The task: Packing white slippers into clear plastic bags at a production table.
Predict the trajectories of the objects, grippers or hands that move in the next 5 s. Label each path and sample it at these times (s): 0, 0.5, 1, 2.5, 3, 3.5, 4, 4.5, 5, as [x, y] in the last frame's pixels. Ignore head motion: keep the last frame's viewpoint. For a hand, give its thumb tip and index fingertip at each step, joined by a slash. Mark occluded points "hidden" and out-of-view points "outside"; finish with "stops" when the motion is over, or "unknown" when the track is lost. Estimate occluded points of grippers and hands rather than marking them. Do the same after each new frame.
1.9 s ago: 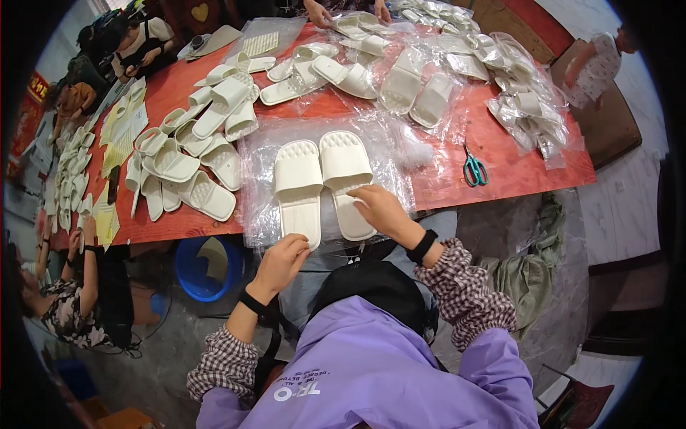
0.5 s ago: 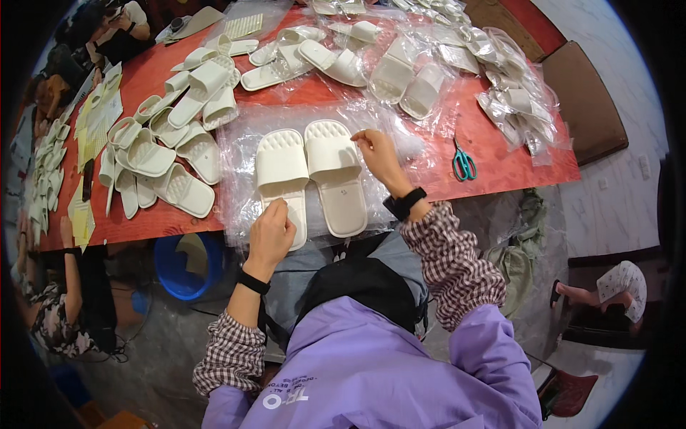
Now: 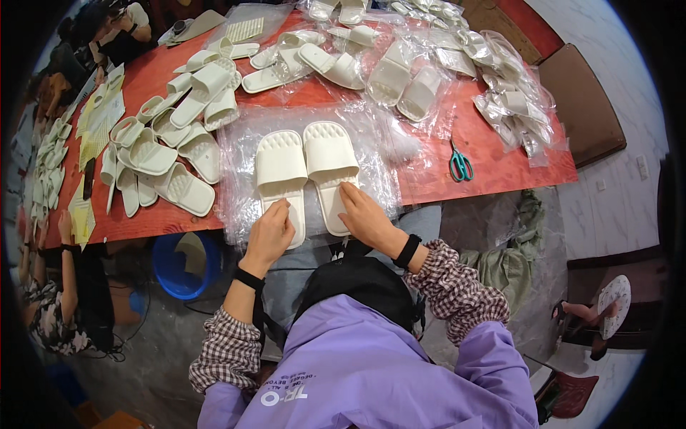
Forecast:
left hand: [286, 221]/[286, 210] [280, 221]/[280, 217] [281, 227]/[277, 228] [304, 208]/[296, 189] [307, 210]/[298, 182] [309, 209]/[299, 186] [310, 210]/[300, 184] [301, 207]/[300, 191] [303, 150]/[306, 147]
right hand: [341, 215]/[342, 188] [354, 192]/[345, 182] [351, 197]/[350, 193] [328, 123]/[328, 121] [351, 110]/[348, 111] [344, 127]/[344, 128] [291, 138]/[291, 137] [301, 142]/[304, 142] [310, 149]/[310, 146]

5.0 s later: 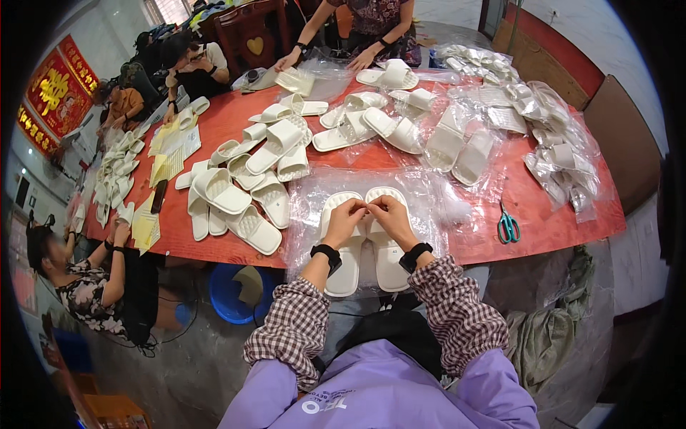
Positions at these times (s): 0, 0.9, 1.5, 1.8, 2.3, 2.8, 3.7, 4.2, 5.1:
white slipper: [342, 247] [342, 247] [342, 247] [342, 247] [342, 247] [342, 247] [341, 240] [234, 197] [231, 195]
white slipper: [389, 241] [389, 241] [389, 241] [389, 241] [389, 241] [389, 241] [382, 234] [249, 188] [243, 190]
left hand: [363, 209]/[366, 206] [358, 204]/[362, 204] [362, 207]/[365, 207] [361, 208]/[364, 208] [361, 209]/[364, 209] [363, 209]/[366, 209] [317, 175]/[322, 180] [260, 168]/[263, 154] [369, 272]/[374, 246]
right hand: [369, 208]/[370, 205] [371, 200]/[370, 197] [370, 204]/[368, 202] [369, 205]/[368, 204] [370, 205]/[368, 204] [369, 206]/[370, 204] [416, 223]/[414, 213] [404, 229]/[408, 214] [442, 156]/[454, 136]

